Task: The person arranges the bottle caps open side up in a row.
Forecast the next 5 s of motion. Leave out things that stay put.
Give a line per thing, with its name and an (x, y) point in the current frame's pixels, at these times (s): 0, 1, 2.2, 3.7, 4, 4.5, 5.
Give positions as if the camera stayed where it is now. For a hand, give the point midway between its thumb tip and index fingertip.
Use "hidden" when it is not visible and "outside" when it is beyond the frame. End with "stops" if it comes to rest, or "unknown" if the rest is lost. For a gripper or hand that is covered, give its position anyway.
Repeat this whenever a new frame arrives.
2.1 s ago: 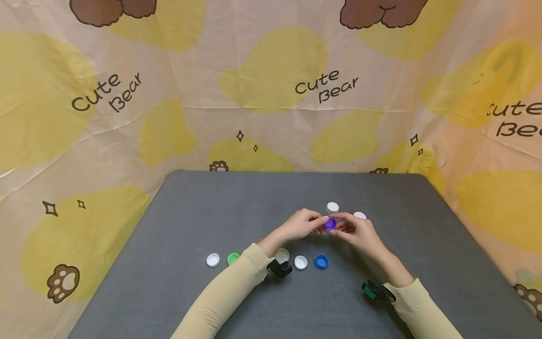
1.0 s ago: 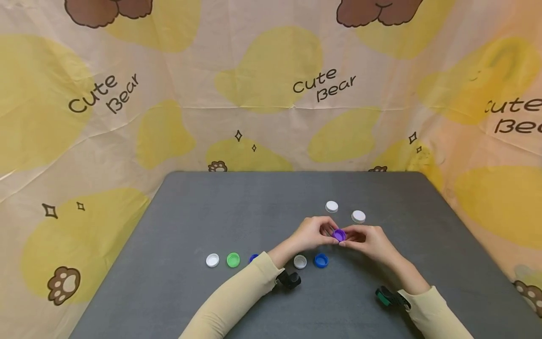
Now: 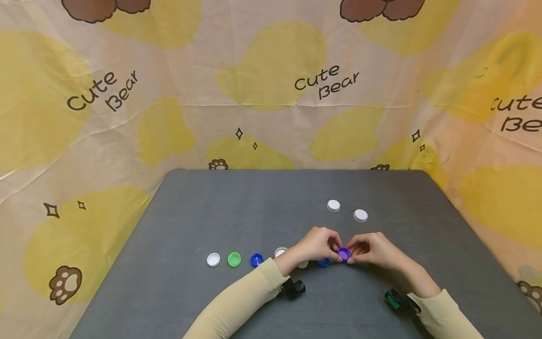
left hand: (339, 256) (338, 262) (327, 210) (329, 205) (328, 205) (330, 208) (336, 212)
right hand: (344, 257) (344, 261) (342, 211) (331, 205) (331, 206) (332, 208) (339, 212)

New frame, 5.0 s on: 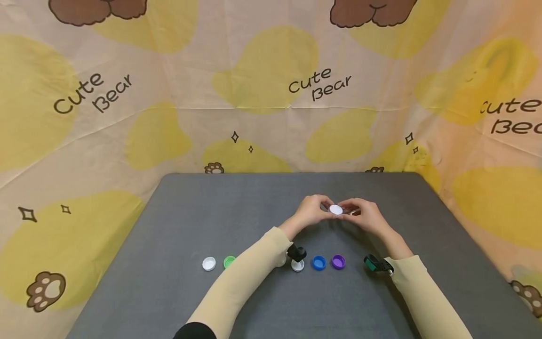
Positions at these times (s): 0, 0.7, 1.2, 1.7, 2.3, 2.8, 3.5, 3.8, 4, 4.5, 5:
white bottle cap with clear rim: (336, 210) (342, 218) (344, 223) (345, 223) (345, 223) (345, 224) (349, 227) (354, 232) (357, 240) (361, 253) (360, 259)
left hand: (333, 212) (338, 220) (340, 225) (340, 223) (340, 224) (341, 225) (346, 229) (351, 233) (354, 241) (356, 254) (355, 260)
right hand: (336, 211) (343, 220) (346, 224) (346, 225) (344, 226) (344, 226) (349, 231) (354, 236) (356, 244) (361, 255) (362, 262)

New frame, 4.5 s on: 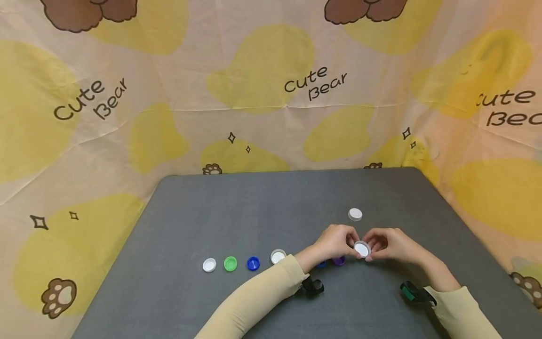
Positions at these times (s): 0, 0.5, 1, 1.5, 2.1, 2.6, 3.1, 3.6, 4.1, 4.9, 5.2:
left hand: (357, 251) (356, 258) (354, 259) (353, 238) (348, 213) (350, 211) (351, 215) (350, 215) (353, 212) (358, 215) (357, 217)
right hand: (363, 252) (363, 259) (361, 260) (363, 235) (360, 217) (356, 214) (353, 216) (353, 215) (355, 213) (360, 215) (361, 217)

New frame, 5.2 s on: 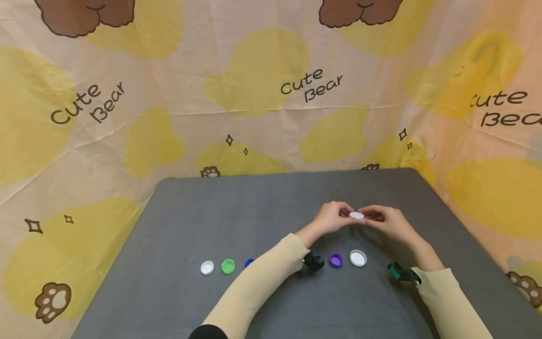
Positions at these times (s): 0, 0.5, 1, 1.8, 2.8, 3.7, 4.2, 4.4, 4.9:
white bottle cap with clear rim: (357, 216) (358, 215) (358, 214) (362, 220) (378, 236) (382, 253) stops
left hand: (354, 218) (353, 214) (356, 216) (359, 221) (374, 239) (378, 256) stops
right hand: (357, 217) (357, 215) (360, 214) (362, 220) (379, 240) (386, 255) stops

